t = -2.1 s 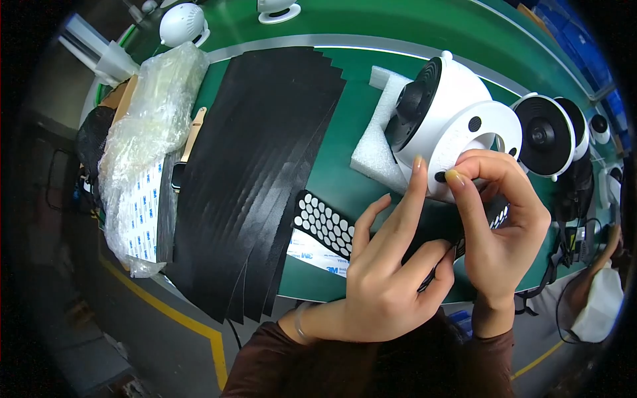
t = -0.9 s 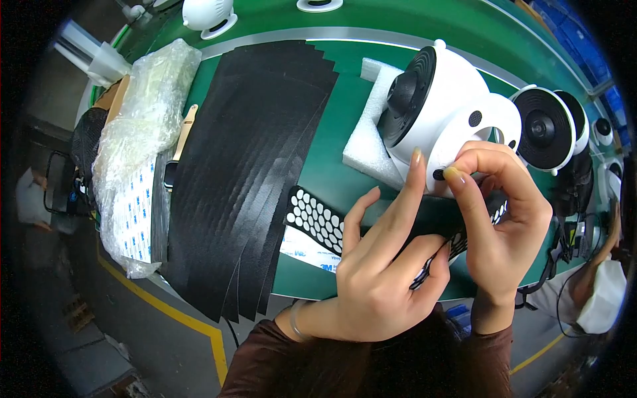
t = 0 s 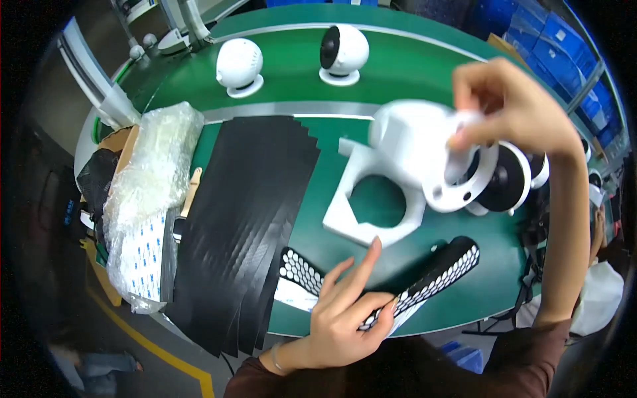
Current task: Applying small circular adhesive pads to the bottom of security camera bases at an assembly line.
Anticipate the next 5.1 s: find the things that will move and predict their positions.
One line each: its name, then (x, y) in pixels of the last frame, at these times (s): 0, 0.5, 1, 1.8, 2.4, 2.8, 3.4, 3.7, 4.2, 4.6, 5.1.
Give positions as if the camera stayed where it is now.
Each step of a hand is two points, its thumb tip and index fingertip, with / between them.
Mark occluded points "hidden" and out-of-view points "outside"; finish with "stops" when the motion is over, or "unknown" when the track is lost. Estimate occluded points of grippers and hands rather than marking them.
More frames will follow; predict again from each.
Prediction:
white round camera with ring base: (430, 151) (427, 45) (518, 111) stops
white round camera with ring base: (343, 53) (343, 53) (370, 48) (397, 200) (393, 189) stops
black adhesive pad strip with 3M backing: (383, 310) (399, 310) (364, 311) (387, 300) (374, 367) (391, 307) (391, 313) (390, 316) (390, 310) (398, 298) (398, 296)
small black round adhesive pad: hidden hidden hidden hidden hidden hidden hidden hidden (407, 284) (450, 198) (441, 197)
left hand: (391, 303)/(385, 299) (390, 308)/(392, 302) (388, 320)/(388, 316) (403, 306)/(407, 295) (395, 363)/(403, 351) (385, 302)/(374, 298) (385, 299)/(392, 295) (379, 309)/(393, 299) (380, 304)/(394, 291) (389, 295)/(400, 285) (388, 294)/(399, 283)
right hand: (455, 146)/(466, 123) (427, 83)/(427, 85) (388, 89)/(399, 41) (380, 145)/(387, 155) (465, 280)/(464, 230) (423, 281)/(422, 275) (425, 282)/(421, 275) (418, 291)/(417, 279) (417, 288)/(420, 277) (459, 194)/(460, 191) (448, 196)/(451, 191)

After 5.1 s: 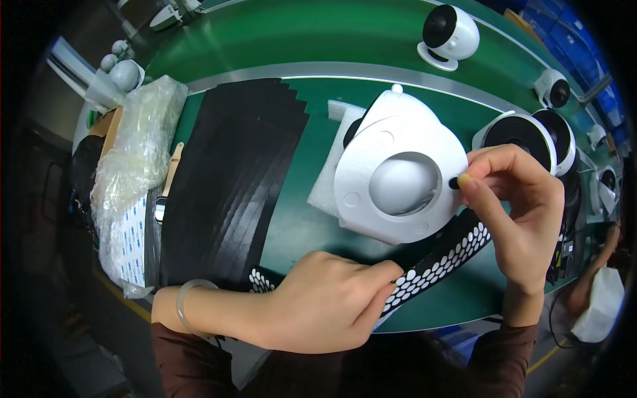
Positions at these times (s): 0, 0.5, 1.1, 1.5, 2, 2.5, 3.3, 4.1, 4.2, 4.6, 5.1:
black adhesive pad strip with 3M backing: (393, 297) (397, 294) (397, 305) (382, 298) (388, 301) (389, 301) (389, 300) (346, 278) stops
left hand: (382, 292)/(395, 280) (382, 293)/(393, 282) (390, 303)/(416, 284) (384, 309)/(400, 276) (382, 290)/(387, 270) (384, 291)/(389, 272) (380, 290)/(388, 269) (399, 288)/(398, 277) (397, 287)/(397, 276) (399, 283)/(399, 271) (400, 290)/(403, 275)
right hand: (464, 183)/(468, 176) (465, 180)/(468, 177) (510, 172)/(514, 137) (425, 288)/(427, 270) (431, 277)/(428, 263) (427, 276)/(428, 266) (425, 271)/(429, 259) (417, 138)/(424, 137) (416, 138)/(423, 137) (417, 139)/(426, 141) (411, 139)/(419, 91)

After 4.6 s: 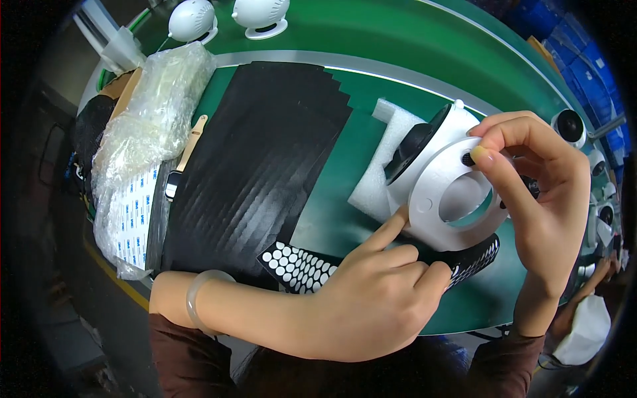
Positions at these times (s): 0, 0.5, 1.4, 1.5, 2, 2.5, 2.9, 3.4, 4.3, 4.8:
white round camera with ring base: (262, 12) (262, 12) (262, 12) (262, 12) (262, 12) (378, 10) (438, 0) (575, 283) (558, 241) (558, 241)
black adhesive pad strip with 3M backing: (381, 279) (379, 280) (427, 312) (429, 309) (423, 299) (401, 318) (394, 309) (420, 310) (389, 338) (400, 307)
left hand: (432, 286)/(436, 275) (434, 293)/(440, 278) (435, 305)/(445, 287) (435, 302)/(442, 285) (434, 296)/(438, 282) (428, 316)/(419, 305) (427, 306)/(416, 299) (428, 303)/(423, 294) (398, 316)/(396, 307) (411, 298)/(415, 291)
right hand: (480, 154)/(485, 157) (473, 153)/(487, 112) (472, 300)/(476, 288) (477, 292)/(482, 282) (485, 277)/(508, 231) (364, 25)/outside outside (552, 293)/(591, 238) (425, 320)/(439, 309) (437, 292)/(445, 286)

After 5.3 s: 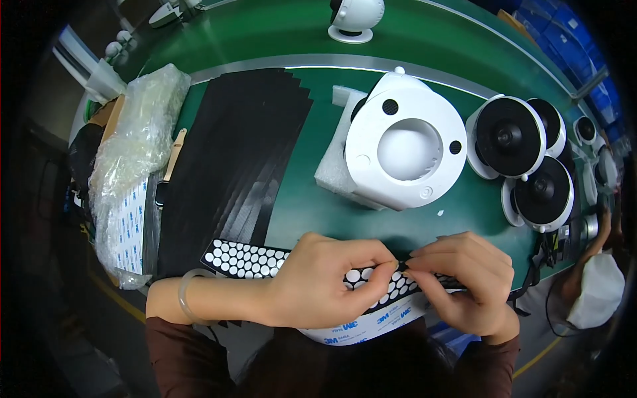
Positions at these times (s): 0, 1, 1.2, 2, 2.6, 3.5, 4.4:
black adhesive pad strip with 3M backing: (373, 286) (347, 259) (337, 247) (336, 250) (345, 268) (358, 282) (359, 283)
small black round adhesive pad: (403, 267) (450, 206) (381, 175) stops
left hand: (385, 275)/(389, 270) (352, 249)/(339, 179) (364, 238)/(347, 164) (371, 240)/(367, 175) (363, 262)/(361, 237) (366, 268)/(369, 264) (365, 264)/(371, 256)
right hand: (416, 271)/(420, 263) (447, 222)/(452, 214) (400, 178)/(402, 166) (398, 179)/(404, 172) (435, 229)/(430, 208) (403, 272)/(405, 256) (400, 267)/(405, 255)

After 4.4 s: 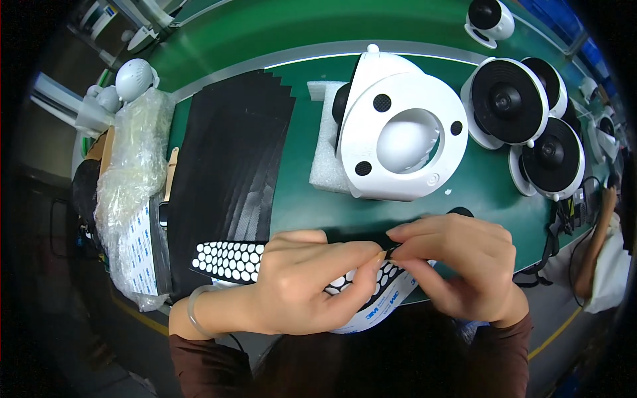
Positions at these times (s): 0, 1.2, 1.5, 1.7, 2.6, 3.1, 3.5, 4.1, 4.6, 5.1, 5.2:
white round camera with ring base: (401, 126) (401, 126) (400, 128) (402, 128) (401, 131) (390, 134) (373, 140) outside outside outside outside
white round camera with ring base: (135, 80) (135, 80) (135, 80) (135, 80) (135, 80) (135, 80) (135, 80) (135, 80) (135, 80) outside outside
black adhesive pad strip with 3M backing: (363, 281) (348, 246) (343, 243) (341, 242) (336, 242) (330, 247) (327, 250) (320, 243) (312, 243) (325, 248) (330, 241)
white foam holder: (333, 142) (333, 142) (333, 142) (333, 142) (333, 142) (333, 142) (333, 142) (333, 142) (345, 144) (312, 151) (312, 151)
small black round adhesive pad: (382, 102) (382, 102) (382, 102) (382, 102) (382, 102) (379, 126) (390, 140) hidden hidden hidden hidden
small black round adhesive pad: (363, 168) (363, 168) (363, 168) (363, 168) (363, 168) (367, 186) (380, 201) hidden hidden hidden hidden
small black round adhesive pad: (390, 256) (435, 185) (433, 182) (433, 181) (431, 187) (430, 189) (431, 189) hidden hidden hidden hidden
left hand: (369, 260)/(373, 251) (354, 229)/(332, 164) (356, 227)/(343, 167) (347, 227)/(339, 165) (350, 225)/(346, 177) (363, 227)/(352, 185) (368, 231)/(359, 191) (366, 227)/(357, 183) (377, 231)/(376, 197) (378, 238)/(365, 234) (376, 226)/(363, 229)
right hand: (406, 259)/(409, 246) (444, 187)/(447, 175) (440, 183)/(445, 173) (439, 182)/(446, 174) (446, 180)/(472, 144) (380, 123)/(394, 109) (398, 166)/(391, 112) outside (415, 38)/(392, 29) (290, 31)/outside (287, 22)/outside

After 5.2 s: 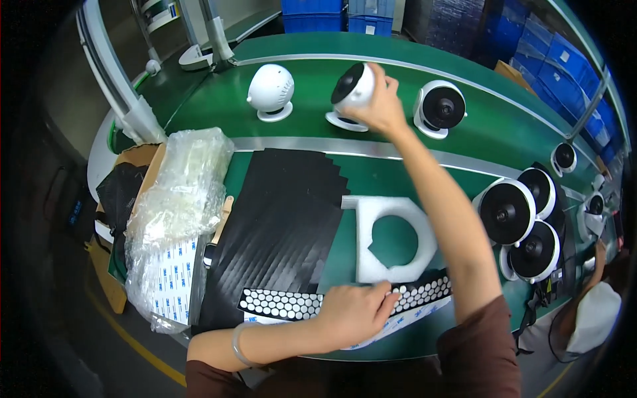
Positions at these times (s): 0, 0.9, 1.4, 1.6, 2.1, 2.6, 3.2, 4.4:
white round camera with ring base: (352, 95) (410, 231) (410, 231) (410, 231) (410, 231) (410, 231) (410, 228) (408, 226)
black adhesive pad strip with 3M backing: (358, 306) (369, 303) (385, 316) (387, 319) (383, 317) (383, 318) (366, 310) (351, 308)
small black round adhesive pad: hidden hidden hidden hidden hidden (404, 307) (403, 262) (412, 244)
left hand: (396, 298)/(384, 300) (391, 295)/(398, 285) (397, 312)/(405, 303) (400, 314)/(402, 311) (399, 311)/(397, 310) (397, 312)/(398, 310) (385, 301)/(361, 257) (392, 303)/(380, 244)
right hand: (346, 111)/(372, 66) (471, 241)/(470, 227) (426, 309)/(428, 301) (422, 311)/(422, 302) (419, 308)/(419, 301) (419, 308)/(421, 304) (423, 262)/(423, 257) (411, 248)/(418, 245)

